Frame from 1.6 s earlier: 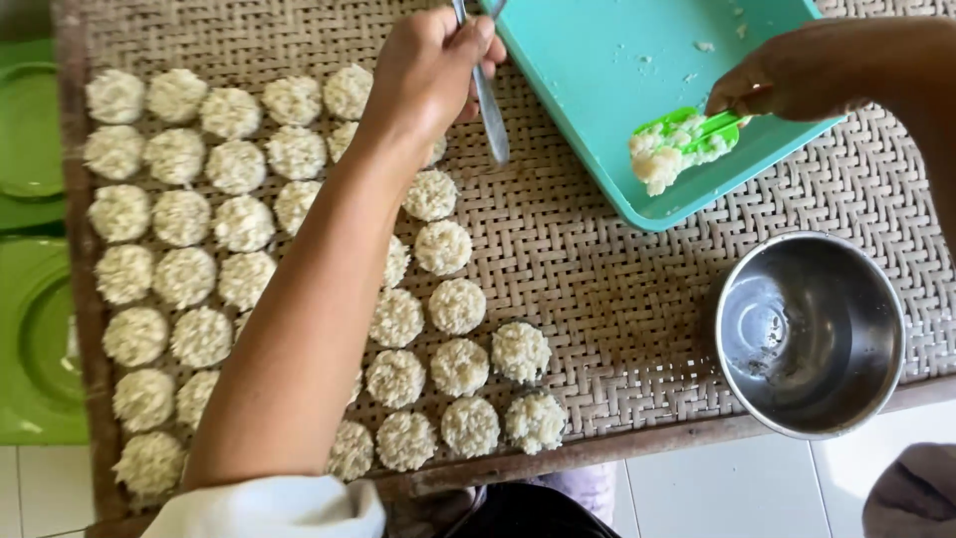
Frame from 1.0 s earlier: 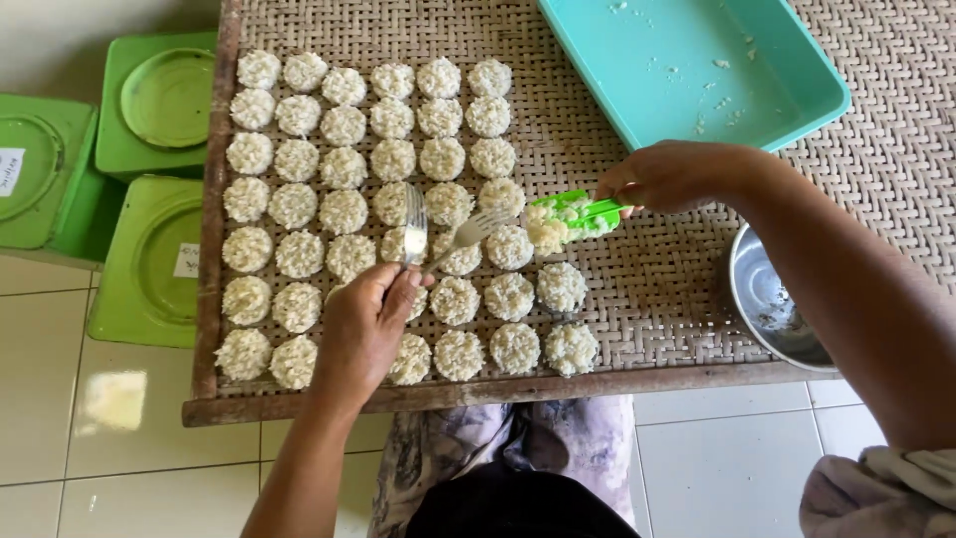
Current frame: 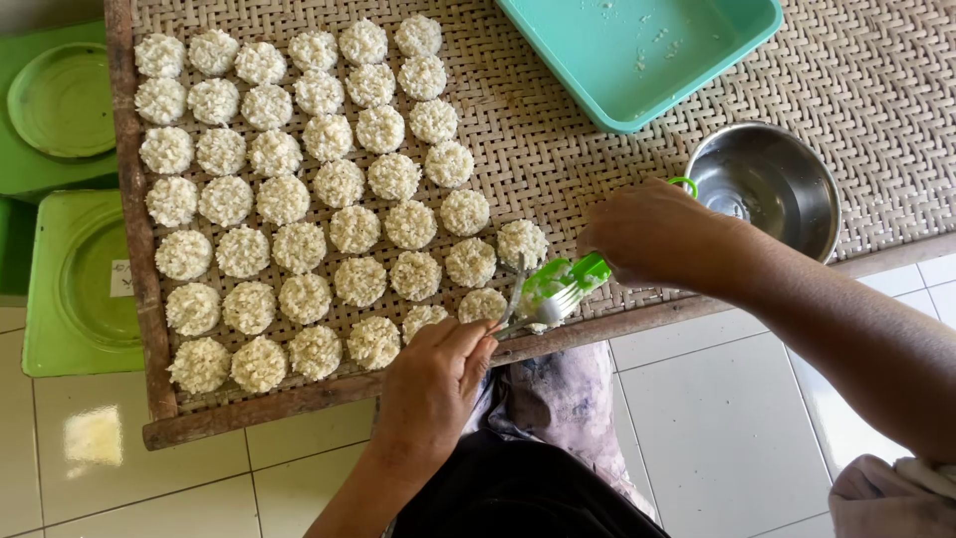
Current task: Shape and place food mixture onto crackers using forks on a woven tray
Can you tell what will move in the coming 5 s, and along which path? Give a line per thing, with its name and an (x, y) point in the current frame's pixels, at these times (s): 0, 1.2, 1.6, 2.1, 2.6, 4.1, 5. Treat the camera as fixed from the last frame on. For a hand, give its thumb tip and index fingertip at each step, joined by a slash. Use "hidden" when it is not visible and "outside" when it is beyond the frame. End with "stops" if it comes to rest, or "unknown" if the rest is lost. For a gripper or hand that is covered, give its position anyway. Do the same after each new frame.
green plastic spatula: (583, 273) (593, 196) (556, 227) (579, 207) (557, 206) (638, 61) (638, 61)
metal fork: (514, 299) (477, 233) (475, 235) (446, 258) (491, 238) (500, 259) (638, 241)
metal fork: (526, 321) (504, 243) (497, 245) (462, 269) (512, 249) (525, 221) (467, 268)
left hand: (487, 342)/(488, 326) (467, 279)/(470, 263) (467, 266)/(469, 252) (435, 290)/(433, 282) (481, 272)/(481, 263) (508, 275)/(509, 267) (441, 293)/(443, 274)
right hand: (625, 249)/(592, 260) (626, 171)/(609, 181) (586, 195)/(574, 195) (611, 171)/(596, 171) (592, 178)/(579, 179) (578, 281)/(562, 281) (683, 243)/(705, 211)

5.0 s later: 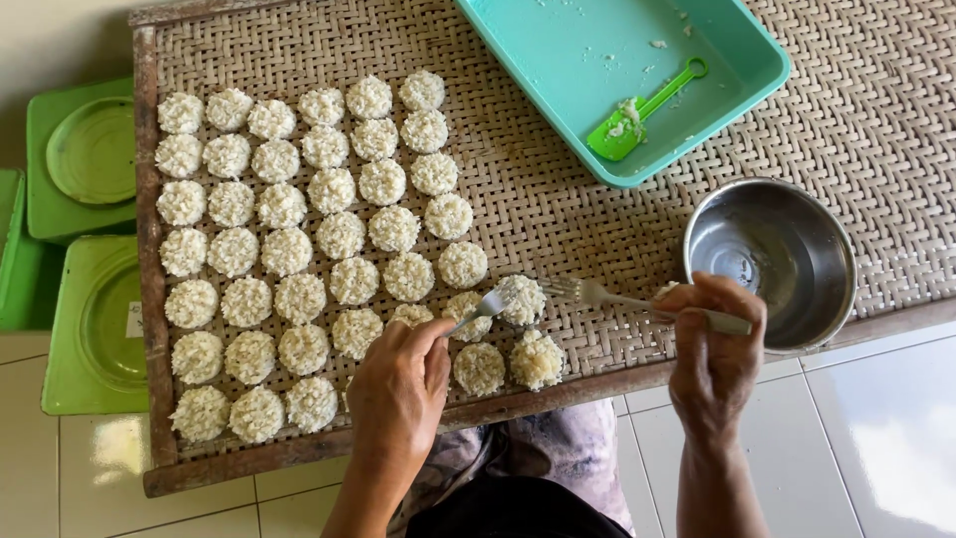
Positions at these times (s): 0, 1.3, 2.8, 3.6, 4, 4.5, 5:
metal fork: (635, 303) (580, 295) (507, 332) (517, 346) (513, 337) (619, 390) (667, 349)
metal fork: (466, 320) (443, 330) (532, 273) (542, 289) (535, 281) (620, 318) (503, 330)
left hand: (440, 345)/(442, 326) (420, 362)/(419, 338) (510, 317)/(527, 304) (523, 331)/(540, 319) (514, 329)/(526, 328) (612, 363)/(623, 367) (477, 379)/(485, 350)
right hand: (681, 307)/(702, 277) (600, 342)/(587, 339) (738, 265)/(740, 221) outside/(940, 209) (953, 276)/(940, 238) (634, 478)/(648, 422) (748, 404)/(751, 398)

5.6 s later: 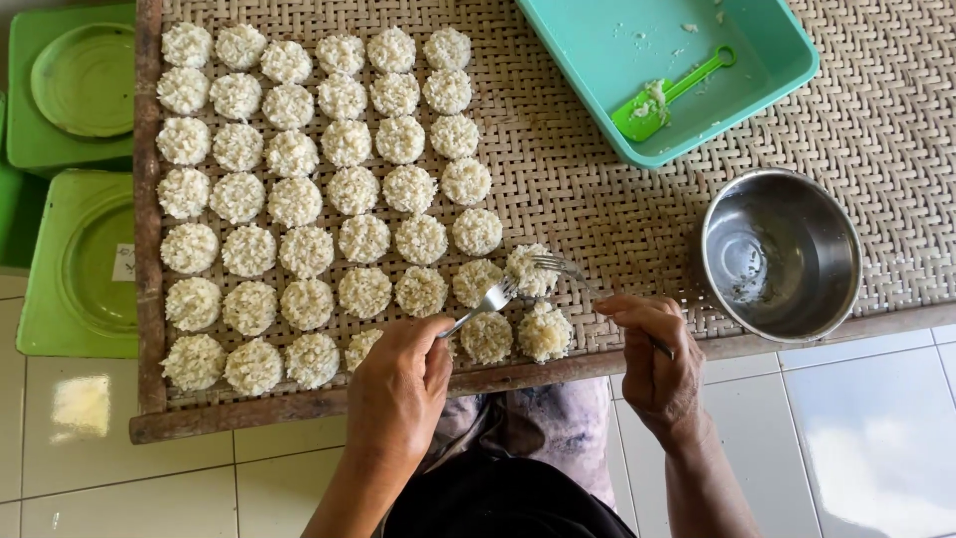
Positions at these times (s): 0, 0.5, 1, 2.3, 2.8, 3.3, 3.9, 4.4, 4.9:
metal fork: (600, 296) (588, 303) (600, 311) (608, 277) (589, 277) (627, 295) (633, 326) (650, 364) (635, 364)
metal fork: (468, 317) (472, 312) (476, 317) (465, 277) (475, 281) (482, 293) (496, 329) (489, 375) (485, 374)
left hand: (441, 347)/(440, 325) (443, 341)/(447, 318) (447, 351)/(450, 327) (440, 309)/(443, 287) (447, 306)/(454, 288) (450, 315)/(459, 295) (467, 347)/(475, 328) (456, 407)/(464, 381) (452, 408)/(458, 382)
right hand: (624, 319)/(622, 317) (625, 332)/(617, 330) (644, 340)/(639, 339) (643, 311)/(627, 309) (621, 305)/(603, 307) (663, 320)/(645, 319) (674, 360)/(665, 353) (699, 379)/(696, 372) (677, 384)/(671, 378)

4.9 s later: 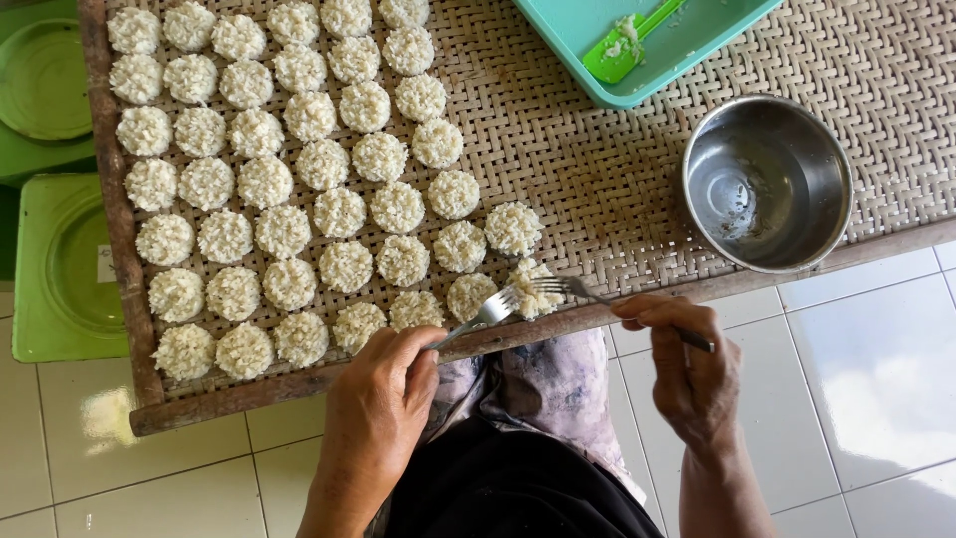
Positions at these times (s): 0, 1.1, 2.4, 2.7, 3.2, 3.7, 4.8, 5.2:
metal fork: (612, 305) (597, 311) (627, 283) (615, 293) (633, 317) (622, 312) (599, 310) (597, 312)
metal fork: (465, 329) (461, 332) (473, 307) (484, 308) (476, 328) (484, 331) (464, 322) (442, 338)
left hand: (433, 365)/(437, 338) (433, 363)/(436, 340) (447, 337)/(451, 313) (453, 340)/(458, 316) (448, 359)/(453, 335) (459, 359)/(464, 339) (436, 358)/(440, 334) (414, 374)/(417, 350)
right hand: (655, 321)/(648, 315) (644, 331)/(637, 330) (665, 305)/(661, 300) (657, 312)/(652, 308) (679, 335)/(673, 330) (669, 341)/(662, 337) (645, 338)/(639, 337) (644, 344)/(638, 341)

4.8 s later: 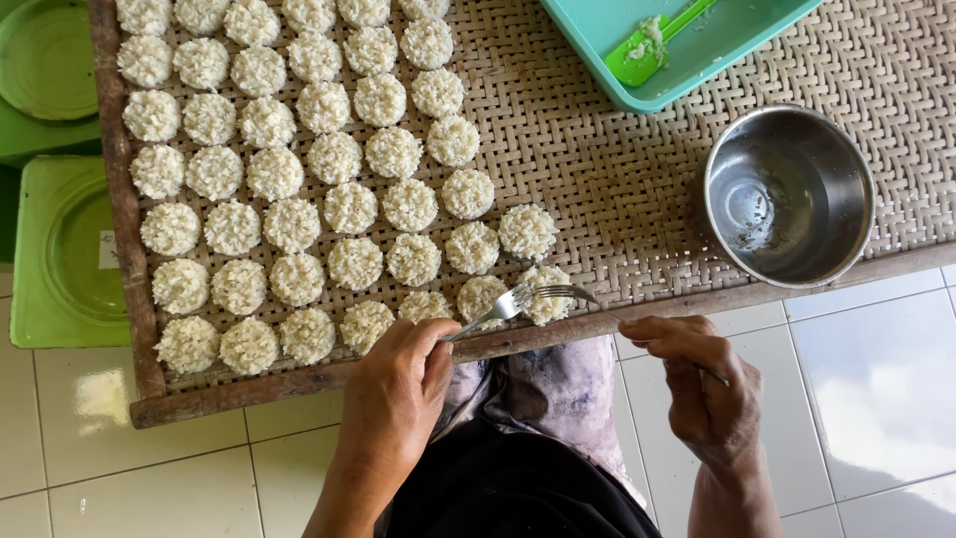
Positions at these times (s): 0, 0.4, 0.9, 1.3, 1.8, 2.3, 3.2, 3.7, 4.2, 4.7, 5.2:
metal fork: (615, 317) (613, 319) (580, 318) (578, 299) (605, 297) (649, 319) (611, 335) (600, 333) (609, 342) (626, 328) (633, 335)
metal fork: (475, 323) (453, 339) (460, 333) (464, 334) (475, 317) (461, 332) (478, 358) (465, 357) (470, 352) (480, 346) (486, 344)
left hand: (445, 358)/(450, 334) (423, 374)/(427, 349) (432, 368)/(434, 340) (437, 366)/(440, 340) (448, 346)/(450, 322) (433, 368)/(435, 341) (450, 388)/(453, 364) (434, 389)/(438, 364) (442, 383)/(446, 360) (449, 378)/(454, 354) (455, 378)/(459, 354)
right hand: (661, 347)/(655, 346) (660, 353)/(655, 350) (619, 346)/(609, 348) (619, 324)/(609, 326) (649, 323)/(640, 322) (700, 353)/(690, 351) (654, 366)/(647, 361) (637, 366)/(630, 365) (653, 373)/(646, 371) (666, 363)/(660, 364) (682, 369)/(675, 370)

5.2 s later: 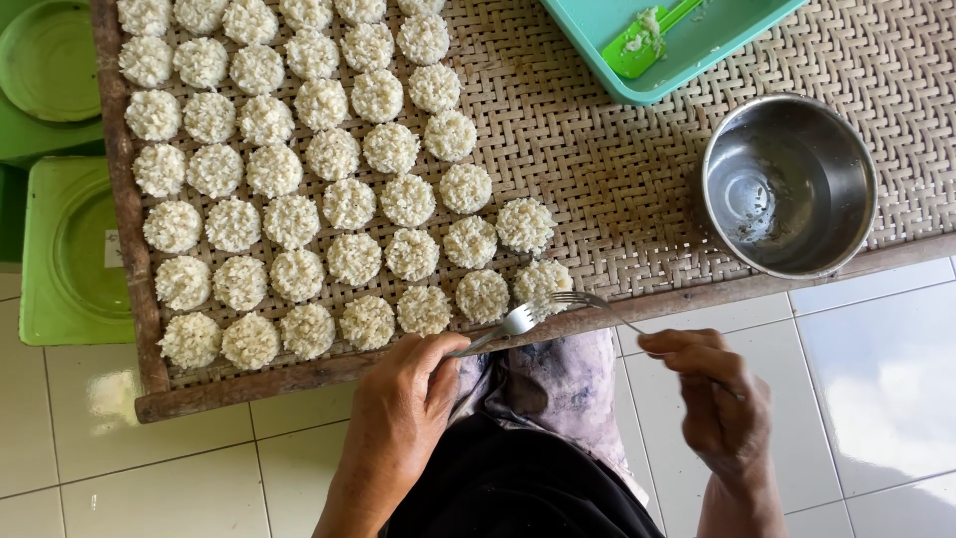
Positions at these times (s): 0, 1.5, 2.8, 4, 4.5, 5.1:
metal fork: (633, 327) (636, 319) (623, 282) (652, 280) (634, 285) (627, 288)
metal fork: (487, 338) (468, 338) (451, 292) (480, 290) (471, 295) (473, 299)
left hand: (456, 372)/(459, 348) (439, 369)/(442, 345) (425, 330)/(423, 304) (452, 327)/(452, 302) (441, 335)/(443, 308) (444, 337)/(445, 310)
right hand: (683, 361)/(675, 361) (677, 353)/(672, 355) (667, 316)/(658, 316) (682, 289)/(684, 282) (659, 294)/(666, 289) (653, 298)/(658, 291)

